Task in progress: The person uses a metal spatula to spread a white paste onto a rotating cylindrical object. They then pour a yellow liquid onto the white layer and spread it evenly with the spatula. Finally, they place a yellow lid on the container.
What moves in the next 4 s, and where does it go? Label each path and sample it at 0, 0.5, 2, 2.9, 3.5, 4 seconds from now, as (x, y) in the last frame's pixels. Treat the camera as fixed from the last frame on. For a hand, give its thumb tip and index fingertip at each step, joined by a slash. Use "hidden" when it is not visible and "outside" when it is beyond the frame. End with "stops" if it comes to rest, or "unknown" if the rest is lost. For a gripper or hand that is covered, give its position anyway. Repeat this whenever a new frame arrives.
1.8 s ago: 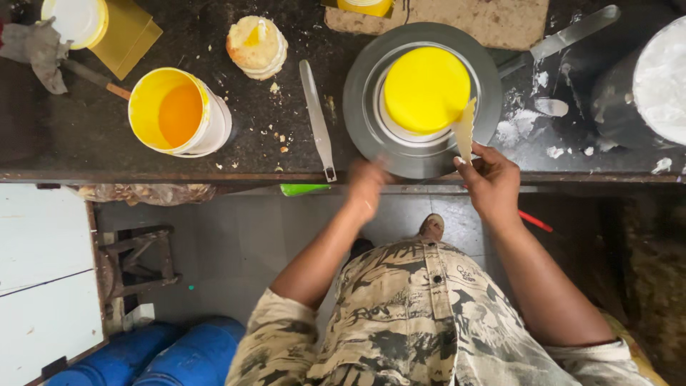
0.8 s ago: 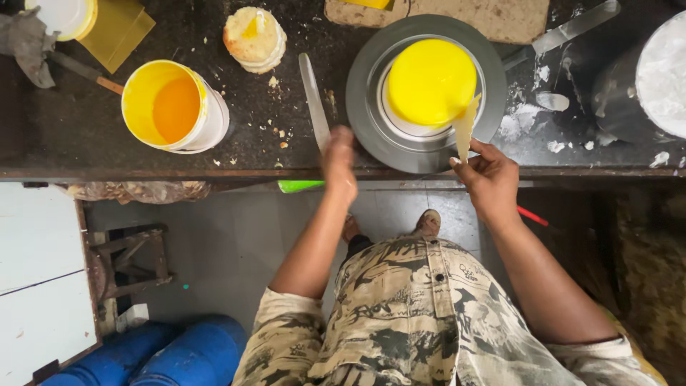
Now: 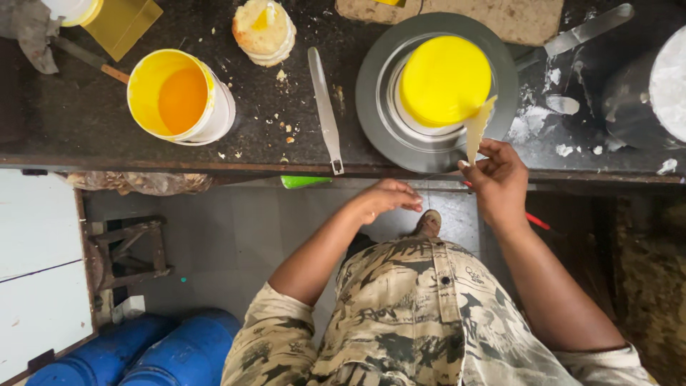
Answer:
round grey turntable: (436, 93) (438, 96) (438, 99) (457, 98) (423, 100) (423, 100)
triangular serrated scraper: (478, 129) (482, 131) (481, 133) (530, 123) stops
long metal icing spatula: (325, 110) (325, 110) (325, 110) (325, 110) (325, 110) (352, 106)
left hand: (407, 170)/(406, 172) (383, 145)/(385, 145) (424, 198)/(419, 194) (376, 138)/(375, 146) (341, 147)/(335, 144) (122, 99)/(119, 102)
right hand: (463, 164)/(475, 144) (465, 166)/(476, 147) (464, 171)/(474, 151) (526, 172)/(538, 158) (396, 198)/(394, 180) (361, 167)/(363, 137)

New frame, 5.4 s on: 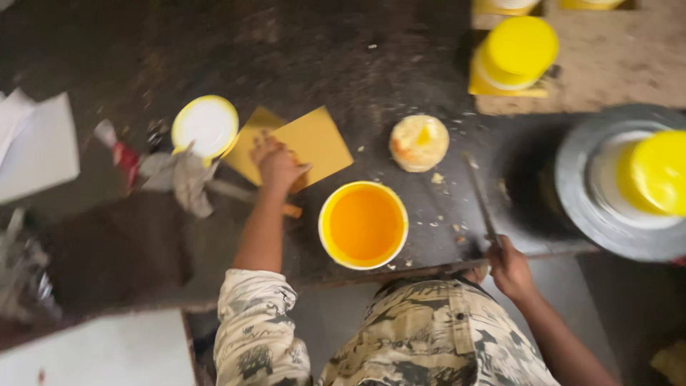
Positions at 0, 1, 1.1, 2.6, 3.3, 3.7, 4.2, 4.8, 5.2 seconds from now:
yellow-topped white cake: (646, 177) (646, 177) (646, 177) (539, 252) (623, 243) (635, 244) outside (641, 106) (638, 108)
long metal icing spatula: (482, 204) outside outside (569, 283) (678, 281) outside outside outside outside
square gold cake board: (311, 147) (447, 142) (466, 175) (468, 247) (549, 226) (599, 253) (667, 196) (600, 114) (586, 119)
left hand: (309, 165)/(282, 146) (431, 170)/(426, 158) (448, 190)/(445, 176) (451, 225)/(466, 220) (520, 209)/(533, 206) (569, 214)/(581, 213) (628, 168)/(644, 167) (582, 87)/(589, 93) (574, 104)/(560, 123)
right hand: (491, 254)/(492, 246) outside outside (601, 313)/(584, 275) outside outside outside outside outside

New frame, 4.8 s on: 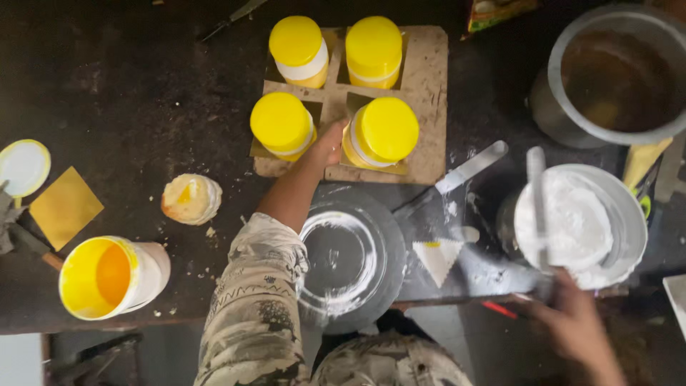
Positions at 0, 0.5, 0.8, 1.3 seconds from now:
long metal icing spatula: (539, 217) (453, 121) (444, 101) (403, 100)
left hand: (350, 118)/(364, 124) (339, 131)/(341, 149) (277, 167)/(279, 167) (299, 180)/(303, 174)
right hand: (527, 301)/(537, 283) (429, 162)/(437, 153) (421, 138)/(425, 130) (382, 133)/(387, 131)

